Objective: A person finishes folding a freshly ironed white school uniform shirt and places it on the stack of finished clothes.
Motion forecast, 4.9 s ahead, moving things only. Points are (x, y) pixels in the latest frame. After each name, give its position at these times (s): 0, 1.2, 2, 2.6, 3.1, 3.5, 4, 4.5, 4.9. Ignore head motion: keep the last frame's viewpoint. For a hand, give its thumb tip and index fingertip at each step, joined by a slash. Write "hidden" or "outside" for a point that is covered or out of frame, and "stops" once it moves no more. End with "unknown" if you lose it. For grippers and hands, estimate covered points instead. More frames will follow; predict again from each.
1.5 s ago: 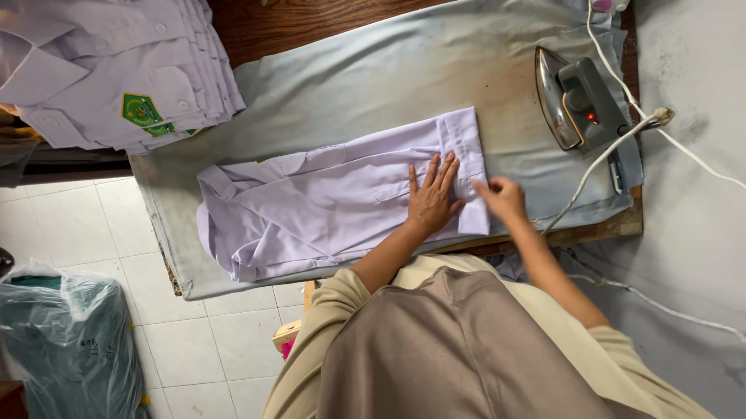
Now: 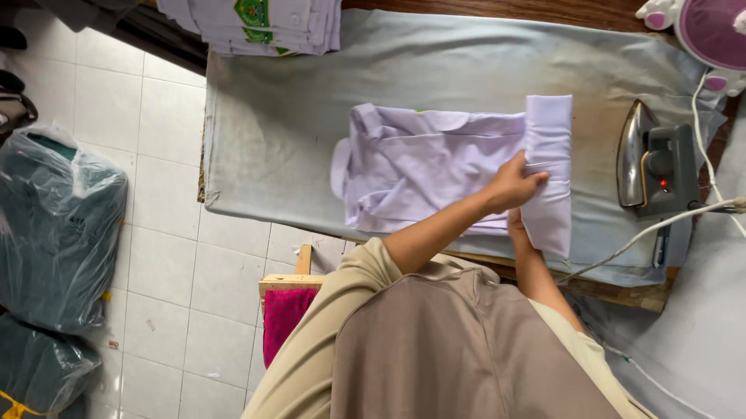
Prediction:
white uniform shirt with green badge: (455, 175) (431, 170) (431, 177) (431, 183) (433, 181) (435, 175) stops
grey electric iron: (655, 163) (655, 163) (655, 163) (655, 163) (655, 163) (646, 156) (425, 133) (421, 127) (442, 175)
left hand: (553, 177)/(542, 167) (381, 168)/(377, 137) (385, 178)/(375, 144) (390, 178)/(378, 143) (390, 183)/(371, 141) (368, 199)/(359, 189) (369, 205)/(352, 181) (364, 209)/(351, 185) (335, 183)/(354, 163)
right hand: (433, 239)/(438, 228) (462, 234)/(482, 212) (493, 128)/(487, 105) (481, 96)/(496, 117) (433, 154)/(455, 114) (656, 129)/(695, 139) (388, 154)/(417, 145) (389, 150)/(413, 130) (394, 178)/(440, 172)

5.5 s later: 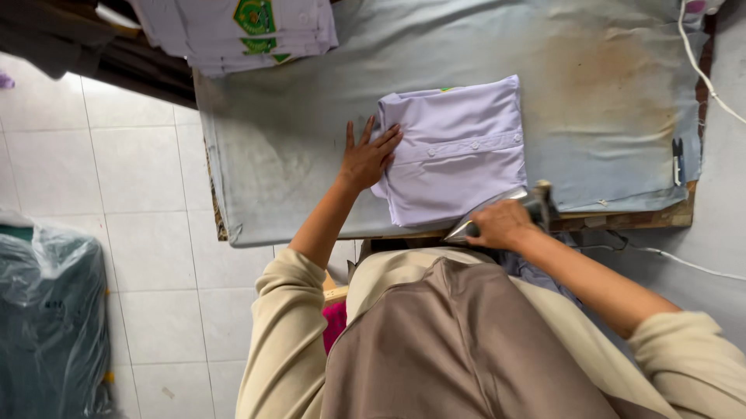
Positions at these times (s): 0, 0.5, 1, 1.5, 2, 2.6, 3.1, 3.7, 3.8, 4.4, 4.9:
white uniform shirt with green badge: (452, 154) (449, 154) (448, 155) (453, 153) (468, 148) (450, 129) (455, 129) (452, 136) (456, 134) stops
grey electric iron: (504, 219) (602, 169) (633, 154) stops
left hand: (394, 161)/(403, 140) (391, 112)/(400, 108) (389, 118)/(414, 118) (390, 123)/(404, 124) (380, 99)/(384, 96) (396, 97)/(382, 98) (412, 175)/(401, 179) (411, 196)/(389, 173) (432, 195)/(442, 171) (478, 171)/(487, 136) (474, 170)/(484, 126)
right hand: (468, 246)/(481, 231) (566, 169)/(603, 169) (417, 232)/(418, 194) (429, 219)/(409, 195) (571, 132)/(559, 119) (521, 104)/(528, 110) (524, 161)/(516, 170) (508, 175)/(518, 177) (508, 170)/(535, 151) (462, 60)/(471, 23) (456, 33)/(463, 27)

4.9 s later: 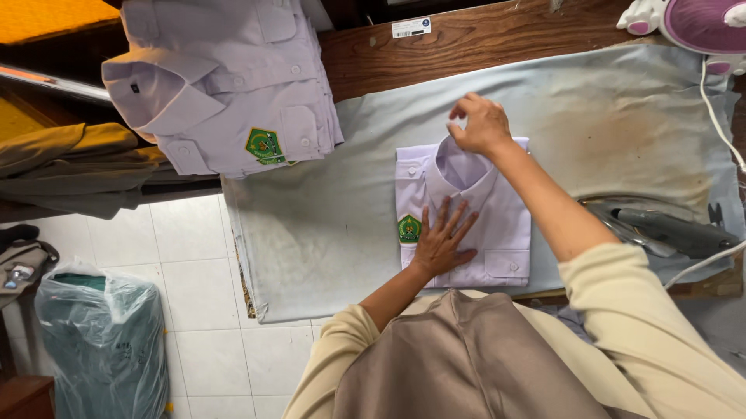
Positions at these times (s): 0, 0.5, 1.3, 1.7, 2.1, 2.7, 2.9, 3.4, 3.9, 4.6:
grey electric iron: (659, 230) (659, 230) (659, 230) (659, 230) (659, 230) (649, 231) (585, 256) (505, 227) (508, 266) (423, 246)
left hand: (477, 257)/(482, 219) (476, 258)/(471, 214) (468, 212)/(443, 182) (460, 194)/(439, 163) (433, 215)/(414, 186) (407, 272)/(400, 263) (398, 242)/(385, 227) (410, 161)/(403, 163) (398, 165)/(389, 159) (402, 174)/(398, 164)
right hand: (448, 130)/(454, 124) (416, 164)/(426, 163) (474, 173)/(490, 146) (458, 190)/(479, 161) (543, 193)/(553, 167) (632, 223)/(675, 230) (582, 249)/(616, 269) (503, 222)/(529, 231) (500, 268)/(525, 279) (409, 241)/(435, 243)

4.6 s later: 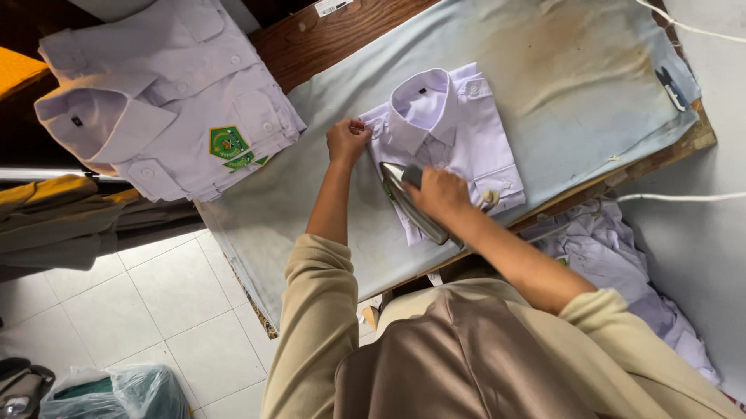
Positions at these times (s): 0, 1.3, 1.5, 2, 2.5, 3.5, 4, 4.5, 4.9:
white uniform shirt with green badge: (443, 151) (434, 165) (433, 167) (432, 169) (435, 164) (467, 31) (198, 95) (220, 102) (216, 101)
grey electric iron: (417, 200) (586, 123) (587, 113) stops
left hand: (373, 138)/(366, 132) (369, 144)/(367, 146) (369, 140)/(366, 143) (366, 142)/(364, 143) (368, 137)/(366, 137) (381, 140)/(357, 159) (120, 186)/(125, 200) (128, 190)/(123, 192) (114, 192)/(104, 182)
right hand: (403, 196)/(428, 191) (581, 114)/(616, 89) (494, 97)/(507, 94) (474, 86)/(470, 90) (490, 103)/(487, 108) outside unknown

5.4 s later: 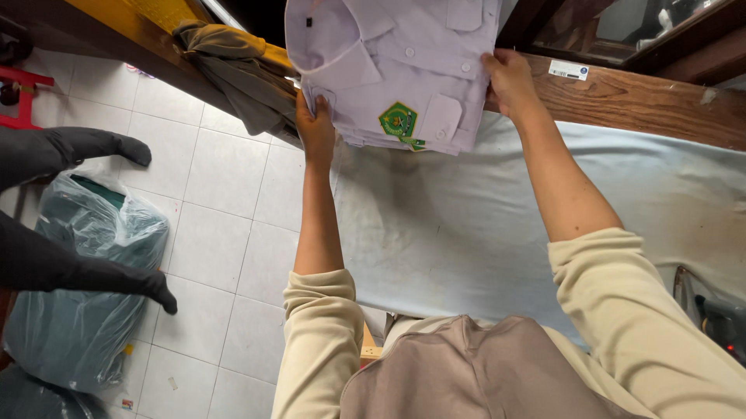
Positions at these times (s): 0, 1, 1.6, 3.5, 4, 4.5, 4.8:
white uniform shirt with green badge: (396, 68) (367, 88) stops
white uniform shirt with green badge: hidden hidden outside outside (517, 320) (521, 321) (513, 314)
left hand: (322, 102)/(312, 83) (322, 202)/(304, 189) (436, 306)/(445, 294) outside (394, 293)/(399, 288) (393, 306)/(400, 300) (388, 307)/(395, 300)
right hand: (486, 60)/(485, 61) (529, 266)/(527, 274) (580, 416)/(598, 416) unknown

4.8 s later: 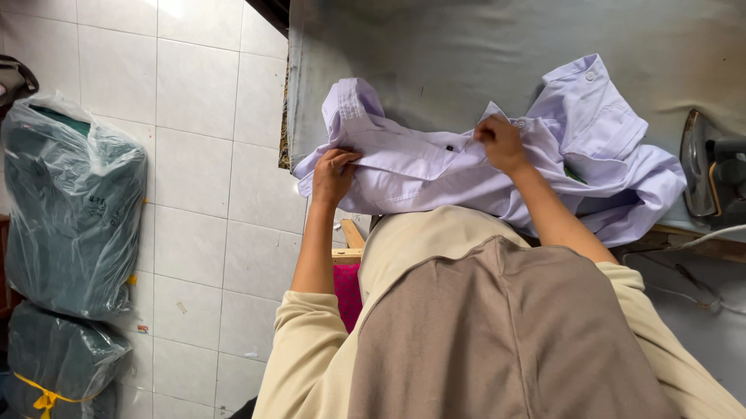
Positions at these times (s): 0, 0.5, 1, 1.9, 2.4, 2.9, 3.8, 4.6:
white uniform shirt with green badge: (490, 161) (492, 160) (505, 153) (507, 165) (512, 162) (505, 165) (511, 168) (512, 160)
left hand: (356, 170)/(361, 161) (436, 196)/(439, 169) (423, 143)/(421, 147) (485, 161)/(489, 135) (501, 150)/(501, 150) (435, 158)/(434, 163) (492, 142)/(487, 139) (309, 232)/(306, 239)
right hand: (471, 135)/(472, 135) (495, 131)/(496, 136) (557, 267)/(561, 276) (588, 131)/(585, 140) (547, 287)/(553, 283) (638, 129)/(640, 124) (520, 180)/(525, 186) (562, 167)/(559, 170)

